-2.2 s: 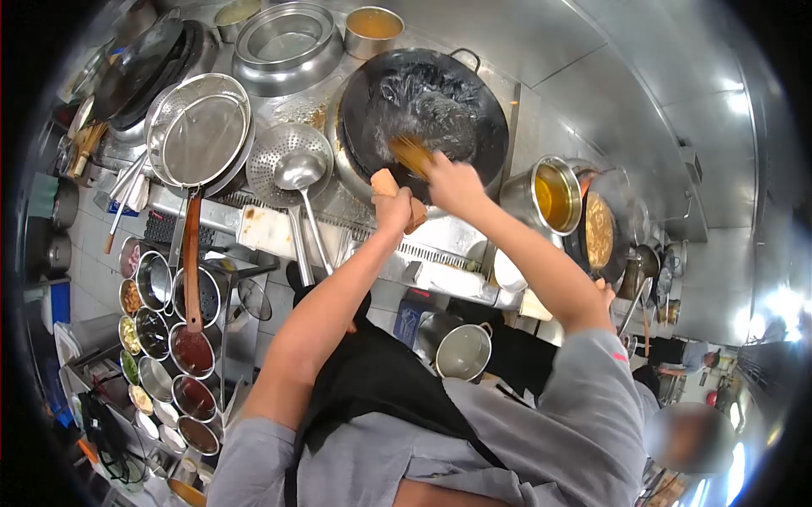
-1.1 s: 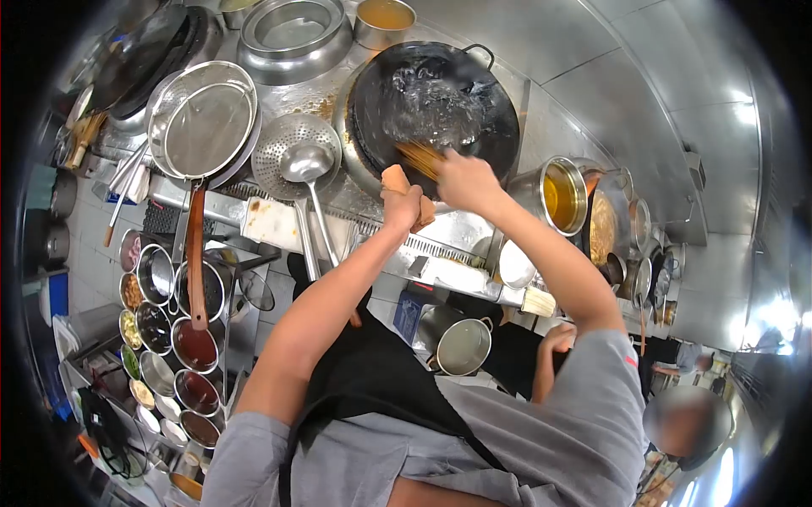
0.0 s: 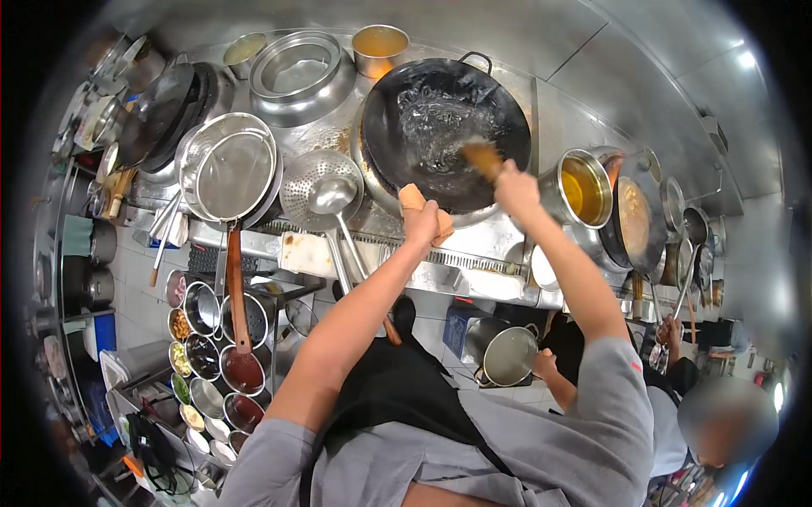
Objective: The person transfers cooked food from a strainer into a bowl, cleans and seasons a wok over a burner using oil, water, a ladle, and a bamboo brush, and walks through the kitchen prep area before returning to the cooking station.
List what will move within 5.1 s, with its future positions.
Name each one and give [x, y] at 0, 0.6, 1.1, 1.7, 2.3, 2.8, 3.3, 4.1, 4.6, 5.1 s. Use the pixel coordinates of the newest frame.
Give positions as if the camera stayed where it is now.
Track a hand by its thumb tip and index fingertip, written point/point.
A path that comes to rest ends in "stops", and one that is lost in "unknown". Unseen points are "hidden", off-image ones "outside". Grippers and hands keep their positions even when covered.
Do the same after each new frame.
black wok: [445, 134] [436, 147] [456, 129] [523, 127] [434, 138] [446, 135] stops
bamboo wok brush: [488, 162] [502, 213] [506, 214] [516, 174] [513, 247] [508, 241] stops
folded orange cloth: [424, 213] [393, 227] [429, 181] [519, 160] [380, 208] [393, 224] [259, 301] [259, 308] [341, 331] [401, 211]
long-handled steel ladle: [344, 227] [344, 227] [344, 227] [344, 227] [344, 227] [352, 226] [327, 85] [406, 145] [424, 185] [358, 231]
left hand: [429, 202]/[426, 206] [405, 220]/[403, 222] [449, 190]/[433, 186] [525, 188]/[494, 156] [393, 203]/[368, 200] [401, 210]/[405, 213] [262, 295]/[264, 271] [256, 302]/[288, 290] [350, 333]/[362, 305] [402, 184]/[412, 192]
right hand: [499, 182]/[496, 169] [518, 239]/[518, 219] [516, 249]/[523, 226] [523, 201]/[525, 186] [501, 269]/[517, 259] [389, 317]/[392, 309] [331, 127]/[339, 126] [447, 234]/[438, 227] [468, 310]/[474, 294] [407, 305]/[412, 294]

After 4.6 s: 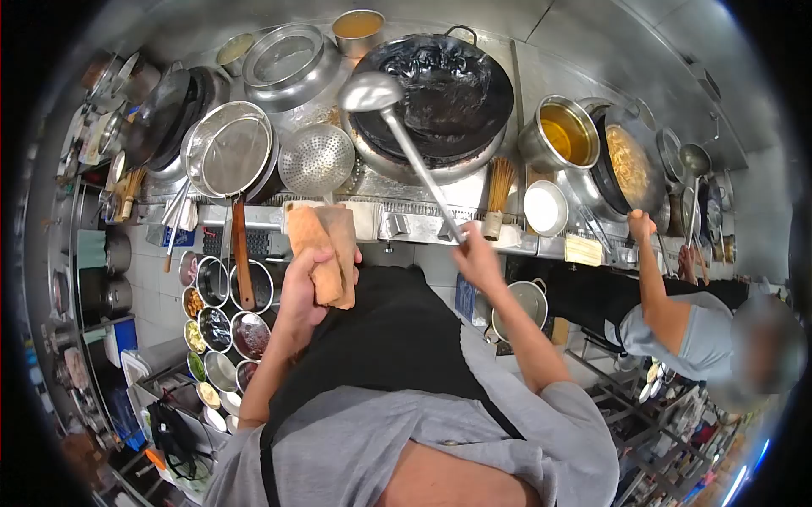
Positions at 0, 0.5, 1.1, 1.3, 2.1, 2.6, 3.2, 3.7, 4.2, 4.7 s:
bamboo wok brush: [497, 198] [497, 198] [503, 184] [460, 100] [412, 75] [395, 76] [378, 97] [385, 94] [385, 90] [392, 90]
folded orange cloth: [322, 253] [387, 165] [396, 160] [398, 157] [391, 190] [411, 164] [411, 165] [406, 165] [400, 164] [394, 162]
long-handled steel ladle: [403, 137] [351, 192] stops
left hand: [327, 250]/[343, 232] [383, 139]/[395, 147] [399, 152]/[383, 158] [406, 151]/[390, 159] [376, 167]/[396, 176] [418, 156]/[417, 159] [419, 155]/[419, 160] [415, 156]/[415, 162] [411, 154]/[412, 162] [406, 154]/[405, 160]
right hand: [457, 248]/[461, 232] [404, 256]/[408, 246] [481, 204]/[491, 196] [475, 133]/[485, 107] [422, 82]/[428, 80] [406, 88]/[411, 84] [398, 110]/[397, 104] [403, 113]/[401, 105] [401, 112]/[403, 107] [408, 104]/[407, 102]

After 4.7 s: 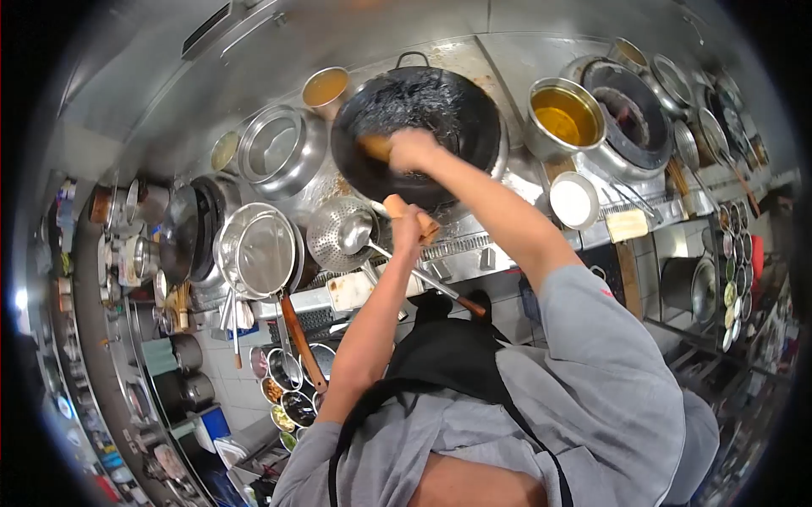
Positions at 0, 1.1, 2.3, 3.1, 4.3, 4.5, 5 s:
black wok: [415, 138] [449, 98] [417, 135] stops
bamboo wok brush: [379, 147] [467, 151] [523, 220] stops
folded orange cloth: [410, 218] [392, 130] [414, 211] [379, 332] [346, 391] [346, 383] [348, 352]
long-handled steel ladle: [387, 255] [387, 255] [387, 255] [387, 255] [302, 141] [329, 138] [298, 137]
left hand: [418, 207]/[420, 211] [437, 153]/[394, 140] [416, 204]/[419, 209] [375, 327]/[371, 318] [274, 400]/[291, 382] [275, 389]/[293, 372] [301, 351]/[296, 341]
right hand: [400, 157]/[399, 153] [483, 182]/[484, 161] [493, 300]/[495, 294] [470, 287]/[472, 290] [303, 153]/[302, 157] [335, 157]/[337, 156] [301, 165]/[305, 164]

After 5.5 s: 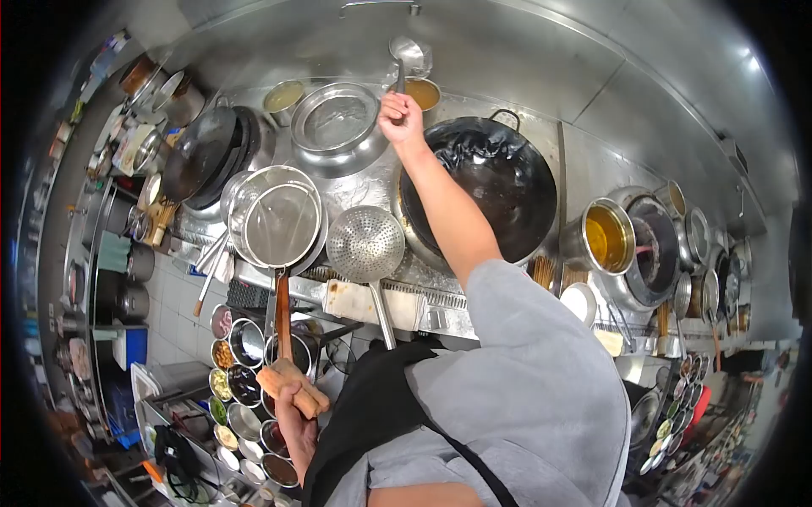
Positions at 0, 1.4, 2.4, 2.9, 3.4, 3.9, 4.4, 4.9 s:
folded orange cloth: [292, 387] [414, 320] [433, 287] [426, 286] hidden hidden hidden hidden
long-handled steel ladle: [402, 79] [474, 228] [495, 246] [495, 246] hidden hidden hidden hidden
left hand: [295, 385]/[295, 374] [401, 335]/[399, 326] [437, 324]/[423, 301] [397, 435]/[389, 433] outside/[384, 501] unknown
right hand: [397, 93]/[404, 101] [493, 300]/[487, 296] [494, 352]/[496, 338] [459, 297]/[454, 285] [362, 492]/[343, 496] outside unknown

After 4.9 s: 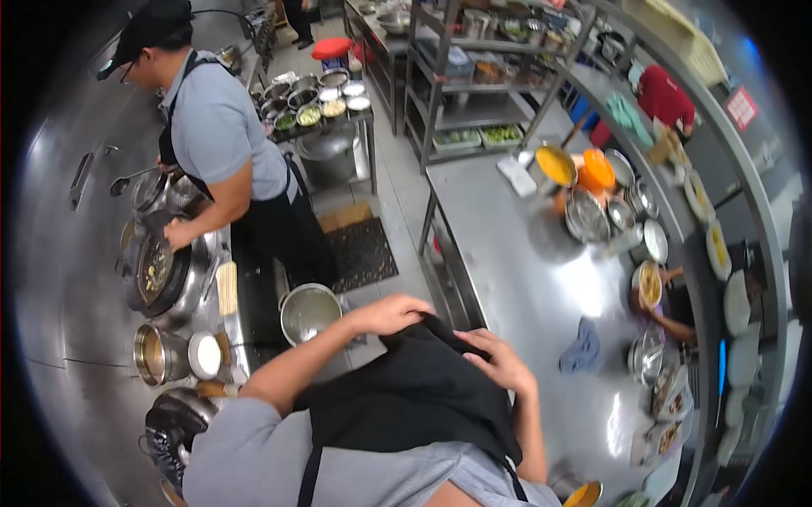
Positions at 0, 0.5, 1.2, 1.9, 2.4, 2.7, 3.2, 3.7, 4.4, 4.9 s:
left hand: [421, 320]/[430, 318] [401, 283]/[392, 290] [373, 182]/[369, 185] [403, 112]/[402, 123] [472, 92]/[468, 99] [510, 71]/[509, 78] [549, 66]/[546, 70] [589, 74]/[583, 76] [625, 89]/[625, 91] [650, 117]/[648, 120]
right hand: [468, 354]/[461, 336] [436, 271]/[429, 275] [441, 152]/[428, 159] [404, 156]/[400, 161] [470, 159]/[471, 165] [524, 127]/[524, 134] [548, 140]/[547, 145] [573, 139]/[570, 141] [593, 166]/[591, 168] [627, 190]/[623, 190]

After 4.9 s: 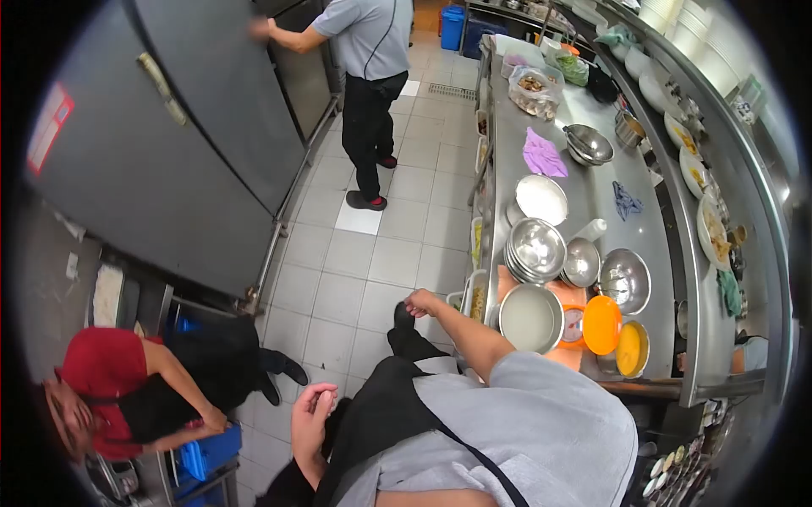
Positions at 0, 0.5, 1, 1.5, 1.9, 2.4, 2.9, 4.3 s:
left hand: [330, 393]/[334, 387] [367, 210]/[367, 217] [426, 118]/[425, 121] [443, 52]/[440, 57] [451, 30]/[449, 34] [441, 7]/[439, 8] outside outside
right hand: [402, 303]/[404, 307] [416, 232]/[414, 238] [432, 113]/[430, 116] [466, 57]/[463, 59] [460, 28]/[458, 30] [472, 54]/[471, 58] [465, 34]/[465, 37] [433, 2]/[434, 3]

